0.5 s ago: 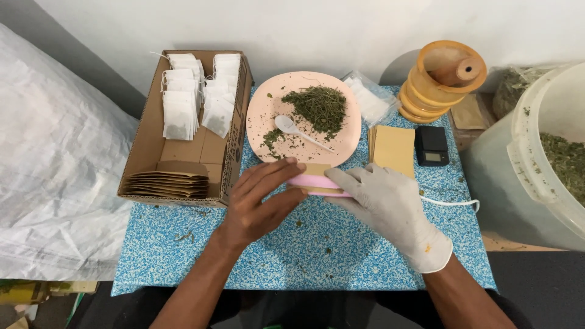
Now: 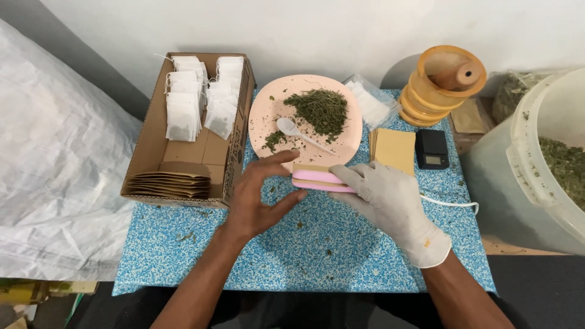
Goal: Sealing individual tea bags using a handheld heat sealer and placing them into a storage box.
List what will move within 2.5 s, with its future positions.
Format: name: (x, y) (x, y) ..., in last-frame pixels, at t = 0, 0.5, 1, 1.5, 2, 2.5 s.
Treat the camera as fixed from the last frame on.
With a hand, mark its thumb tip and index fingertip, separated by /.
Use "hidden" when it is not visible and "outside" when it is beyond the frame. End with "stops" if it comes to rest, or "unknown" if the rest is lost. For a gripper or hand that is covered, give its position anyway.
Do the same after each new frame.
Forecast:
brown kraft paper pouch: (314, 177) (307, 191) (303, 206) (303, 210) stops
left hand: (305, 191)/(291, 170) (309, 197)/(312, 177) (309, 215)/(317, 203) (305, 213)/(310, 207) (306, 212)/(311, 207) (303, 205)/(307, 210)
right hand: (334, 193)/(333, 175) (335, 198)/(332, 172) (330, 207)/(325, 182) (328, 211)/(324, 183) (329, 210)/(325, 184) (328, 204)/(328, 198)

